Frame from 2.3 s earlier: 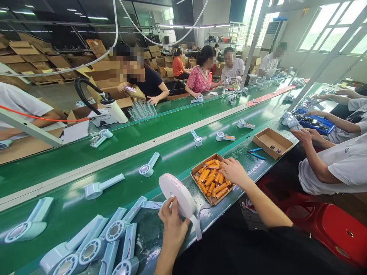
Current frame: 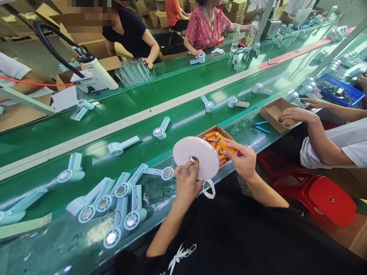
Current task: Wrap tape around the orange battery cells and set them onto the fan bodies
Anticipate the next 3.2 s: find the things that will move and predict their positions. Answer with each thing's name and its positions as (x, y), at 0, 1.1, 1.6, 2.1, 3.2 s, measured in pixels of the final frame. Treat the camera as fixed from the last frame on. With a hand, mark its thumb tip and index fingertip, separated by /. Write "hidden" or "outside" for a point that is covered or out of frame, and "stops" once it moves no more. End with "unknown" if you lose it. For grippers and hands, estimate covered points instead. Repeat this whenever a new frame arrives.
white tape roll: (196, 158) (212, 174) (212, 155) stops
orange battery cell: (228, 147) (281, 128) (263, 123) (247, 116) (229, 117)
light blue fan body: (208, 104) (208, 104) (219, 93) hidden (227, 110)
left hand: (198, 175)/(198, 161) (216, 189)/(213, 168) (227, 102)/(217, 99) unknown
right hand: (221, 152)/(224, 146) (263, 129)/(269, 126) (258, 126)/(270, 122) (244, 118)/(249, 112) (228, 120)/(226, 115)

